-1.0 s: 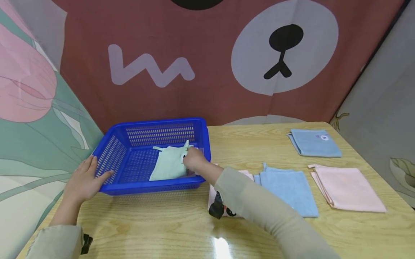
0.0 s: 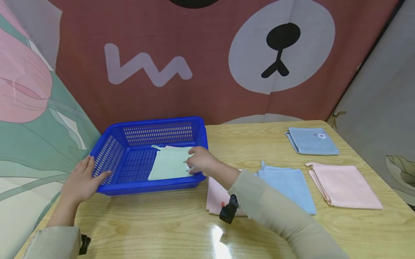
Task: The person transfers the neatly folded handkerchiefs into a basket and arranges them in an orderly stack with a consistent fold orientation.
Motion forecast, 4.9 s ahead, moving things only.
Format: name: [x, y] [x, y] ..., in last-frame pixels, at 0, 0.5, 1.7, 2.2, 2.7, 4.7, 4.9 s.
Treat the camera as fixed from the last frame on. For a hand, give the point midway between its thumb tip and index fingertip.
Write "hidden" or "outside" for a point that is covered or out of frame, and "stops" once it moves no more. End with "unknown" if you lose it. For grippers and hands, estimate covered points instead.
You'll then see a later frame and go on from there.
right hand: [190, 158] [193, 158] [218, 161] [230, 166] [242, 172] [248, 182] [247, 180]

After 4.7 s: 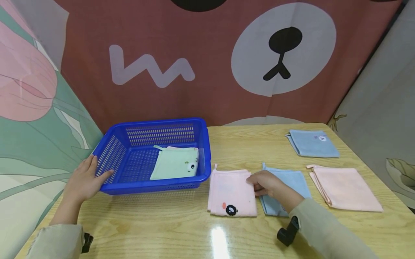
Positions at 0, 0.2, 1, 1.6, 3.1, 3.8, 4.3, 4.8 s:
pink handkerchief with cartoon eye: [232, 193] [232, 192] [232, 191] [235, 188] [246, 163] [237, 154] [226, 148] [218, 143]
right hand: [249, 183] [248, 181] [248, 177] [252, 173] [265, 149] [259, 140] [249, 134] [241, 132]

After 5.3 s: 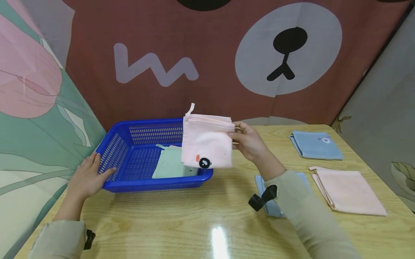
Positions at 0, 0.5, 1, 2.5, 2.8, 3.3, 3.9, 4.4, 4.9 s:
pink handkerchief with cartoon eye: [207, 142] [196, 143] [185, 146] [172, 158] [173, 160] stops
right hand: [230, 130] [218, 132] [205, 135] [184, 146] [189, 147] [195, 143] [197, 140] [207, 143] [219, 147]

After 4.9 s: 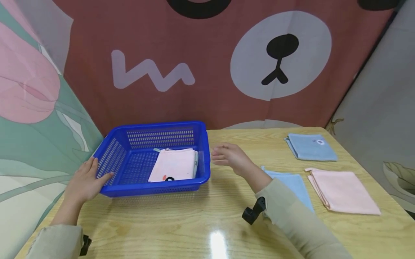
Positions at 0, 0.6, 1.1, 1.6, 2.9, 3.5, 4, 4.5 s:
light blue folded handkerchief: [293, 188] [293, 188] [293, 188] [293, 188] [293, 188] [288, 197] [285, 195] [283, 191]
right hand: [215, 150] [236, 157] [254, 164] [273, 167] [304, 184] [303, 187] [297, 183] [296, 179]

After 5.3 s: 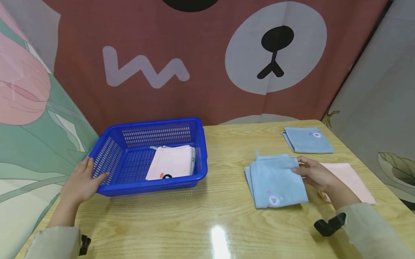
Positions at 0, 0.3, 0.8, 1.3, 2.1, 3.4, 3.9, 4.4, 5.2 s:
light blue folded handkerchief: [277, 181] [274, 179] [267, 172] [257, 158] [242, 146] [214, 138] [203, 138] [188, 140] [176, 149]
right hand: [293, 168] [289, 164] [285, 157] [278, 145] [266, 134] [236, 126] [224, 127] [209, 130] [194, 136]

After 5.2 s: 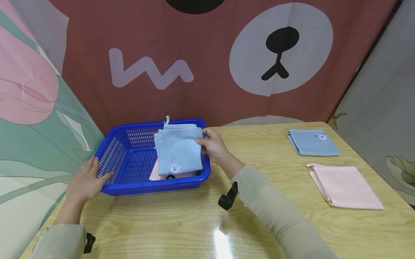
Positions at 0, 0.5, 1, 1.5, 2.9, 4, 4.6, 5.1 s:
light blue folded handkerchief: [179, 150] [169, 153] [165, 156] [169, 159] [172, 162] stops
right hand: [197, 137] [187, 140] [181, 144] [183, 148] [198, 145] [224, 146] [240, 149] [252, 152]

